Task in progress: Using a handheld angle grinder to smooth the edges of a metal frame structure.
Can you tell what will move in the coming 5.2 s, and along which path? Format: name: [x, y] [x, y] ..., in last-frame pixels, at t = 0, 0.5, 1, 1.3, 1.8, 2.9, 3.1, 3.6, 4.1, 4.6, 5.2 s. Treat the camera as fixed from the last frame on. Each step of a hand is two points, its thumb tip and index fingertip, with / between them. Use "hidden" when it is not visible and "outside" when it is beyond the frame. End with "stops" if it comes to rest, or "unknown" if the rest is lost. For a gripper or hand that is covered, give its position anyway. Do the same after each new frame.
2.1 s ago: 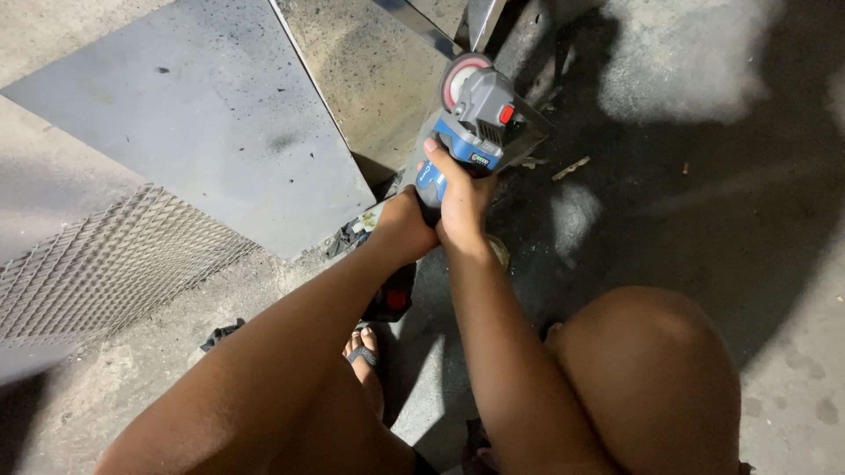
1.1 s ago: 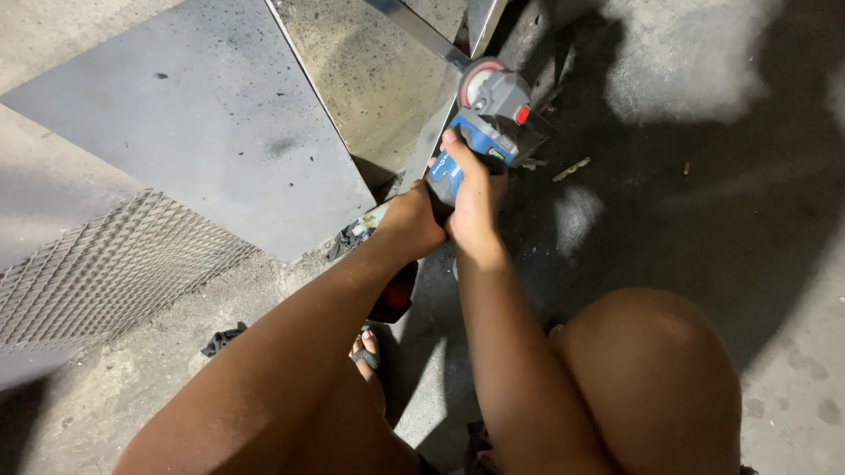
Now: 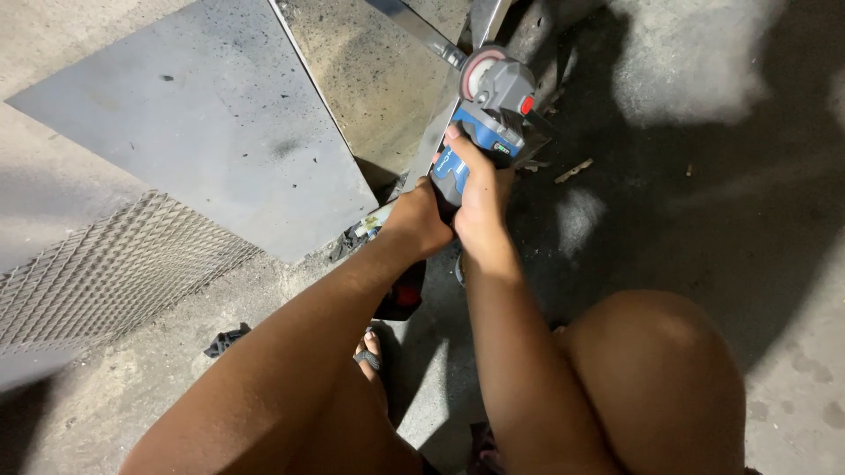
blue and grey cordless angle grinder: [465, 150] [468, 152] [473, 164] [466, 163] [468, 169] [456, 169] [454, 167] [456, 168] [449, 164] [452, 167] [453, 171]
left hand: [457, 213]/[428, 196] [459, 220]/[429, 198] [455, 221]/[430, 203] [460, 229]/[432, 207] [462, 232]/[434, 205] [457, 234]/[430, 210] [460, 233]/[431, 209] [457, 232]/[432, 211] [460, 231]/[433, 212] [460, 234]/[430, 212] [452, 236]/[428, 218]
right hand: [451, 125]/[461, 133] [455, 127]/[467, 137] [469, 130]/[491, 136] [450, 136]/[485, 138] [451, 146]/[493, 141] [434, 147]/[477, 143] [428, 144]/[475, 137] [434, 145]/[476, 141] [412, 145]/[457, 135] [425, 148]/[463, 145] [431, 155]/[461, 148]

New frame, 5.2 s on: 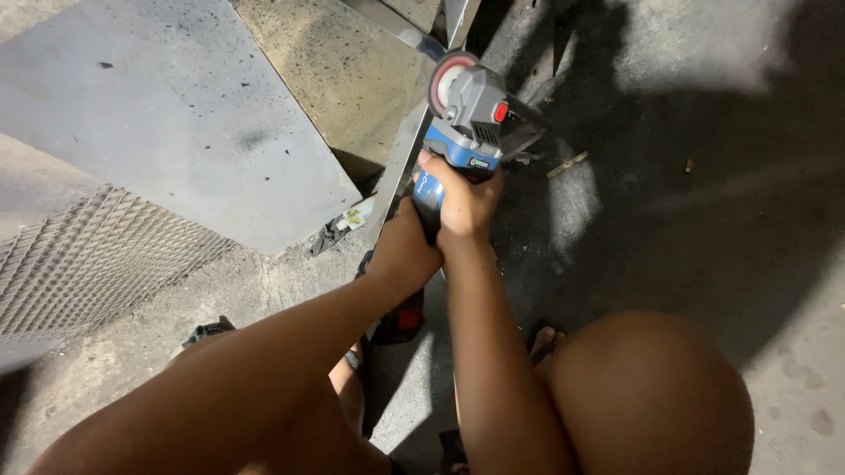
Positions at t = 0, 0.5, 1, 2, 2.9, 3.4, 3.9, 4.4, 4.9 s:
right hand: [422, 150]/[456, 143] [411, 147]/[443, 136] [405, 149]/[451, 139] [421, 150]/[454, 142] [426, 145]/[453, 139] [424, 142]/[458, 138] [430, 152]/[462, 143] [424, 150]/[459, 140] [414, 150]/[449, 137]

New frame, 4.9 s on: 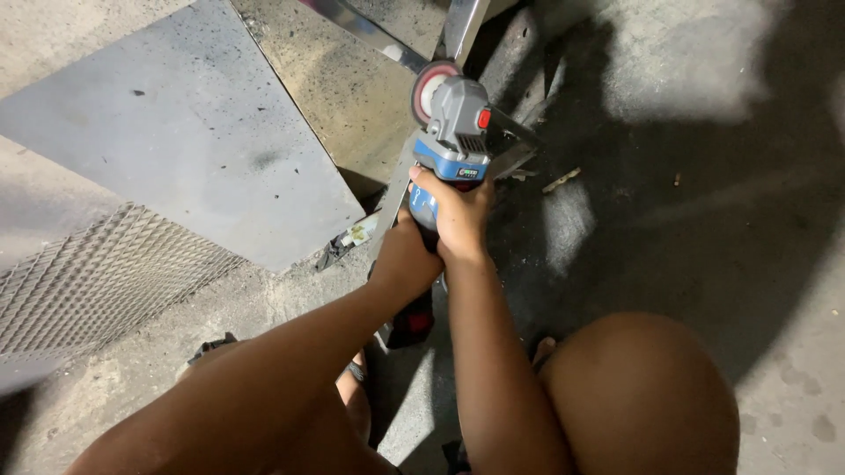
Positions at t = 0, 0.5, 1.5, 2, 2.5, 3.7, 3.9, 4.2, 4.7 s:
right hand: [413, 165]/[445, 153] [431, 164]/[460, 156] [427, 155]/[456, 146] [425, 153]/[457, 143] [434, 152]/[464, 147] [430, 160]/[459, 156] [428, 157]/[461, 155] [414, 157]/[450, 145] [425, 165]/[455, 159]

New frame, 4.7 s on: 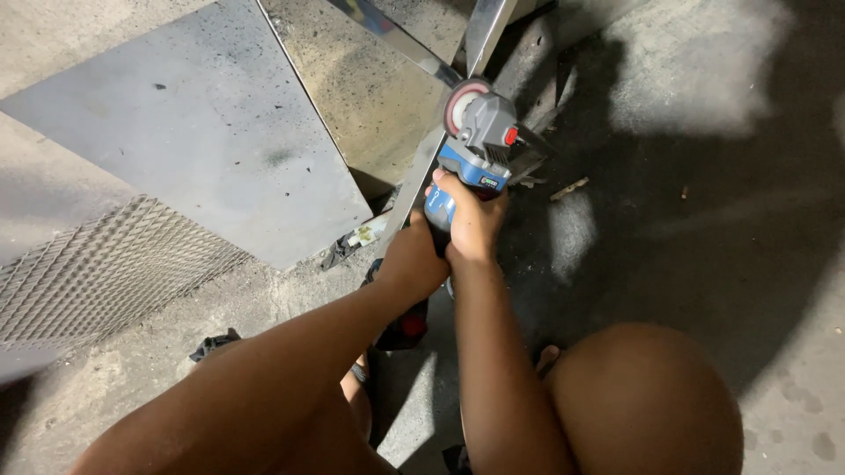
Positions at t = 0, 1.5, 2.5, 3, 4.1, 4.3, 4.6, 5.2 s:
right hand: [438, 171]/[467, 165] [442, 163]/[474, 159] [451, 165]/[481, 165] [441, 160]/[477, 152] [439, 168]/[470, 162] [437, 164]/[469, 157] [433, 163]/[466, 156] [430, 149]/[468, 140]

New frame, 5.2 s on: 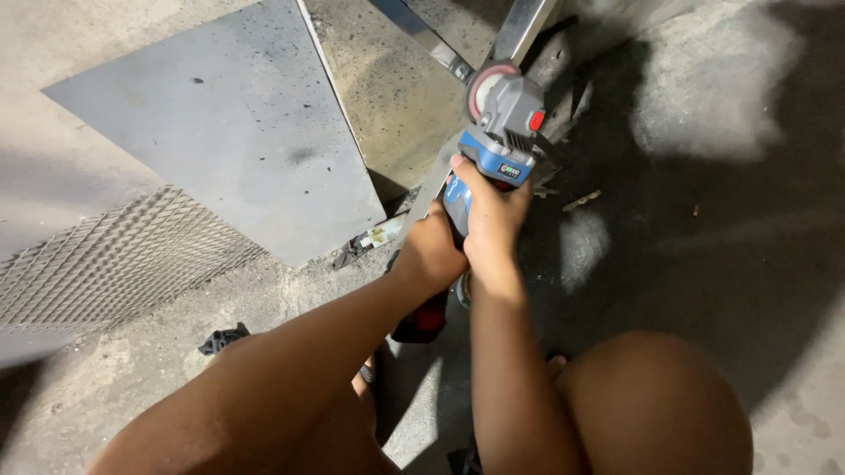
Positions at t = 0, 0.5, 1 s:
left hand: [468, 241]/[438, 215] [457, 241]/[431, 210] [466, 236]/[431, 198]
right hand: [454, 152]/[491, 145] [453, 152]/[490, 147] [426, 140]/[482, 125]

